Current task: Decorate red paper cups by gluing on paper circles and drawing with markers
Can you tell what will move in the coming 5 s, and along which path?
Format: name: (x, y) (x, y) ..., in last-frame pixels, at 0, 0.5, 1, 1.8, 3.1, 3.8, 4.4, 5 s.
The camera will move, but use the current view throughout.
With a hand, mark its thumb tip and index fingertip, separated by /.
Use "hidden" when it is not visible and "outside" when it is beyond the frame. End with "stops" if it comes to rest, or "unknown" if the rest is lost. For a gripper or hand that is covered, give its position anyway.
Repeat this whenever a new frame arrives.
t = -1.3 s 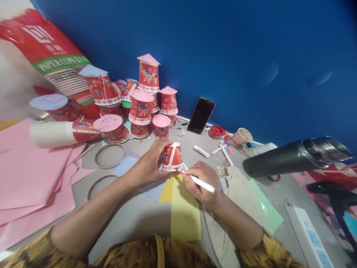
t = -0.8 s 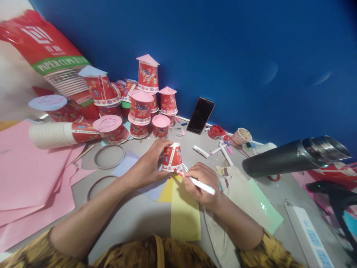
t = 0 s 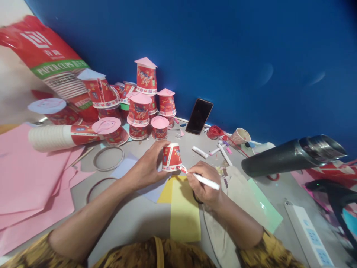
white marker with pink tip: (204, 180) (202, 183) (201, 172) (200, 189) (197, 185) (198, 185) (196, 187) (198, 185)
right hand: (189, 172)/(187, 175) (187, 176)/(184, 177) (187, 167)/(187, 163) (186, 180)/(182, 180) (184, 178)/(183, 183) (184, 178)/(183, 182) (183, 180)/(182, 184) (185, 178)/(184, 182)

